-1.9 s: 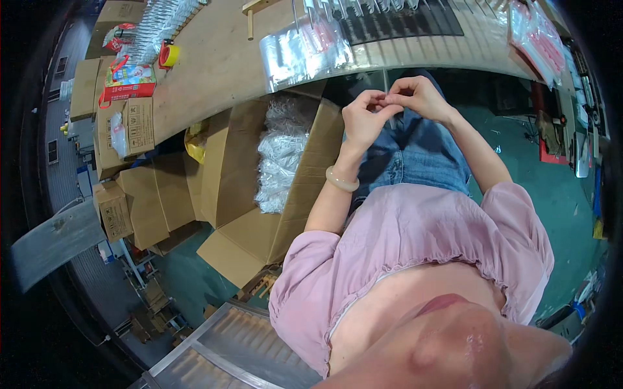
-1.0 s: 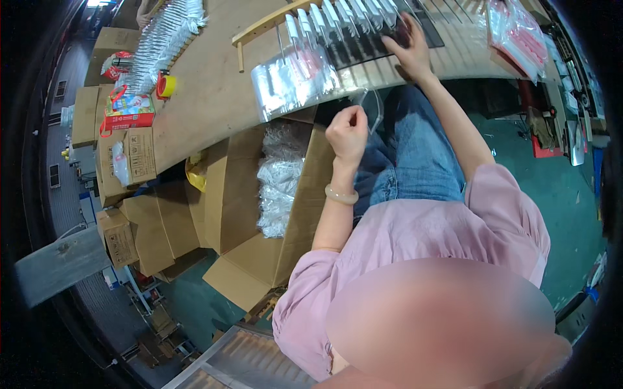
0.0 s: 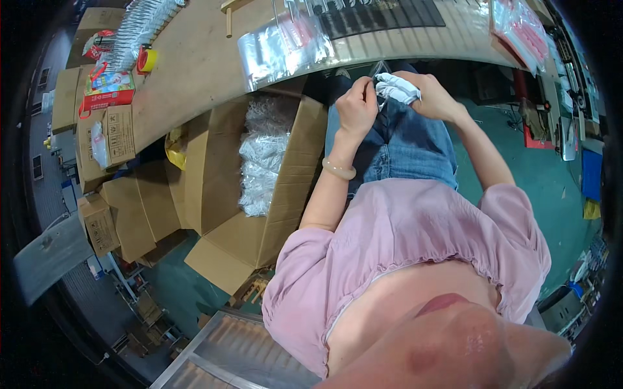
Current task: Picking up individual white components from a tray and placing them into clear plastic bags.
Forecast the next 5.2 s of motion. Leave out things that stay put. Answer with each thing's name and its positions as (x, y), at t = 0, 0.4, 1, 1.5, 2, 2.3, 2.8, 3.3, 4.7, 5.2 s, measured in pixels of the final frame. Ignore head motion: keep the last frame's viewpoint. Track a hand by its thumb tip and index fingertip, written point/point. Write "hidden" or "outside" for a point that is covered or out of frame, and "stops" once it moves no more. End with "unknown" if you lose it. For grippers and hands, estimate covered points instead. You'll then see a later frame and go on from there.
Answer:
clear zip bag: (381, 88) (391, 92) (391, 95) (375, 90) (350, 102) (362, 116) (327, 125) hidden hidden hidden
bunch of white components: (397, 88) (390, 90) (387, 99) (371, 95) (342, 107) (335, 117) (325, 130) hidden hidden hidden
clear zip bag: hidden hidden hidden hidden hidden hidden hidden (282, 49) (377, 92) (361, 83)
left hand: (371, 85)/(370, 81) (378, 82)/(377, 80) (379, 86)/(377, 81) (354, 95)/(351, 85) (331, 102)/(331, 100) (350, 112)/(351, 113) (292, 126)/(293, 126) (278, 52)/(271, 49) (371, 85)/(373, 82) (344, 81)/(341, 80)
right hand: (404, 91)/(391, 72) (403, 94)/(389, 82) (407, 80)/(392, 74) (403, 75)/(398, 70) (382, 99)/(382, 97) (364, 115)/(361, 109) (374, 99)/(374, 96) (364, 109)/(364, 106) (375, 84)/(380, 89) (380, 76)/(377, 48)

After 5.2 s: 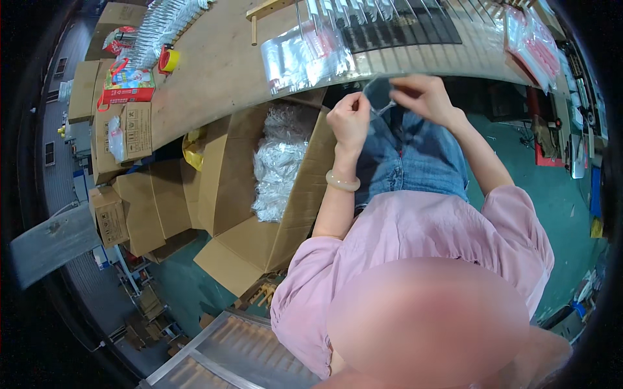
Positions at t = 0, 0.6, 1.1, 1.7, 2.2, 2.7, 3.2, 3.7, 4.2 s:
clear zip bag: (380, 97) (361, 104) (376, 111) (385, 111) (391, 107) (393, 109) (391, 111) (386, 104) (373, 104)
bunch of white components: (383, 8) outside (392, 101) (389, 101) (393, 101) (394, 104) (390, 113) (388, 109) (374, 110)
left hand: (363, 94)/(360, 93) (352, 113)/(349, 111) (366, 105)/(367, 100) (375, 104)/(374, 99) (378, 99)/(377, 95) (380, 99)/(380, 95) (378, 99)/(378, 97) (370, 122)/(373, 117) (358, 108)/(366, 104)
right hand: (398, 91)/(396, 63) outside (397, 96)/(389, 71) (395, 111)/(391, 106) (406, 107)/(390, 93) (415, 105)/(404, 99) (407, 97)/(392, 93) (413, 99)/(411, 95) (402, 99)/(399, 93)

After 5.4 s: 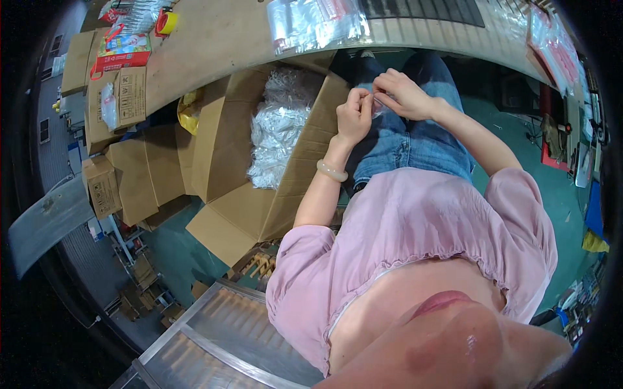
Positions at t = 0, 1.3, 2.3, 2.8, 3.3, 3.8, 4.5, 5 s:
clear zip bag: (381, 103) (264, 122) stops
clear zip bag: hidden (325, 66) (382, 73) (370, 76) (352, 85) (383, 84) (392, 77) (396, 79)
bunch of white components: hidden hidden hidden outside outside (390, 73) (394, 71) (394, 79)
left hand: (370, 95)/(370, 97) (348, 68)/(349, 63) (368, 69)/(368, 71) (353, 76)/(351, 75) (340, 78)/(339, 76) (372, 72)/(371, 69) (376, 64)/(377, 63) (383, 68)/(382, 65)
right hand: (380, 98)/(381, 94) (368, 67)/(367, 69) (385, 74)/(383, 60) outside outside (401, 78)/(383, 68) (408, 76)/(385, 59) (415, 69)/(401, 62)

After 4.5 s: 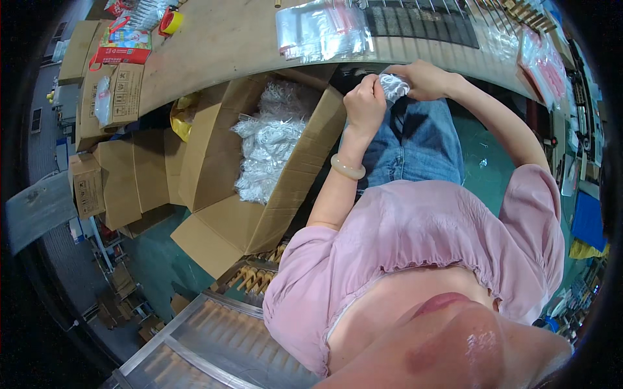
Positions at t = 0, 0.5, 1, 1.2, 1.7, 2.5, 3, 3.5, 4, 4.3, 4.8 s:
clear zip bag: (391, 92) (396, 95) (376, 96) (377, 97) (374, 116) hidden hidden hidden hidden hidden hidden
bunch of white components: (393, 88) (394, 95) (375, 99) (375, 100) (374, 120) hidden hidden hidden hidden hidden hidden
clear zip bag: hidden hidden hidden hidden hidden hidden hidden (314, 35) (330, 69) (336, 84) (377, 88)
left hand: (378, 79)/(378, 78) (385, 83)/(384, 81) (365, 95)/(365, 85) (357, 98)/(356, 89) (365, 111)/(367, 112) (248, 157)/(241, 151) (294, 190)/(288, 189) (304, 22)/(301, 18) (336, 76)/(336, 73) (341, 96)/(339, 89) (374, 84)/(377, 83)
right hand: (406, 93)/(386, 76) (414, 87)/(401, 79) (408, 87)/(404, 82) (404, 89)/(404, 86) (382, 109)/(384, 102) (412, 107)/(413, 109) (438, 107)/(437, 105) (392, 122)/(391, 120) (371, 74)/(368, 80) (364, 86)/(364, 91) (378, 75)/(378, 85)

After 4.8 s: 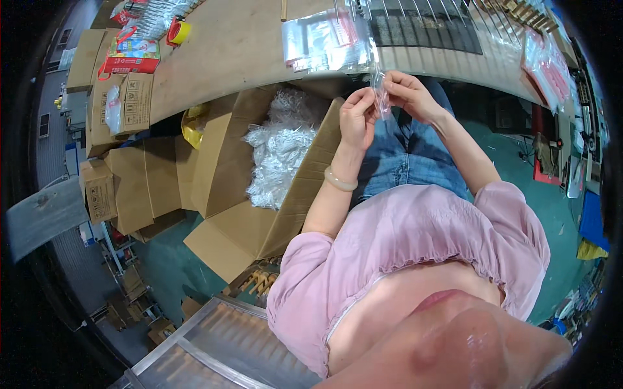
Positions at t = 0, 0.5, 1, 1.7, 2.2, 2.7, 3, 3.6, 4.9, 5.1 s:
clear zip bag: (382, 98) (350, 88) (332, 103) (340, 100) (336, 104) (339, 106) (340, 106) (333, 106) (398, 107) (406, 111)
bunch of white components: outside outside outside (361, 0) outside outside outside outside (406, 97) (412, 105)
left hand: (379, 94)/(381, 93) (338, 90)/(335, 89) (321, 111)/(320, 110) (330, 104)/(328, 102) (326, 109)/(324, 107) (326, 112)/(325, 110) (332, 112)/(330, 110) (324, 111)/(322, 108) (393, 97)/(392, 94) (396, 97)/(395, 95)
right hand: (382, 85)/(383, 95) (385, 68)/(386, 41) (328, 11)/outside (333, 10)/(344, 1) outside outside outside outside (406, 110)/(403, 103) (419, 118)/(411, 101)

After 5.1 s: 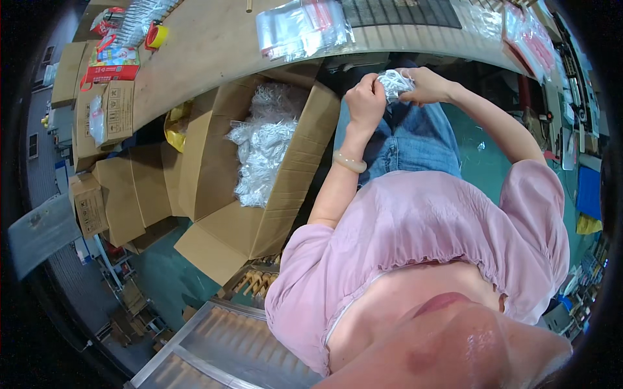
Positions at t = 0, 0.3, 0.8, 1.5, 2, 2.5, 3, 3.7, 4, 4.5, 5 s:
clear zip bag: (389, 91) (395, 88) (397, 93) (389, 84) (370, 93) (373, 116) (316, 119) hidden hidden hidden hidden
bunch of white components: (395, 84) (398, 79) (397, 93) (389, 87) (369, 96) (348, 113) (328, 131) hidden hidden hidden hidden
wooden rack with metal rods: outside outside outside outside outside outside outside outside (164, 66) outside hidden
left hand: (377, 78)/(377, 76) (383, 77)/(383, 75) (386, 78)/(387, 77) (373, 94)/(374, 81) (348, 93)/(346, 88) (365, 106)/(367, 108) (282, 122)/(283, 120) (185, 54)/(152, 57) (45, 144)/(68, 111) unknown
right hand: (404, 98)/(394, 81) (405, 91)/(392, 68) (415, 89)/(400, 78) (417, 76)/(411, 72) (399, 82)/(399, 79) (375, 110)/(376, 104) (395, 79)/(396, 77) outside outside/(268, 14) unknown

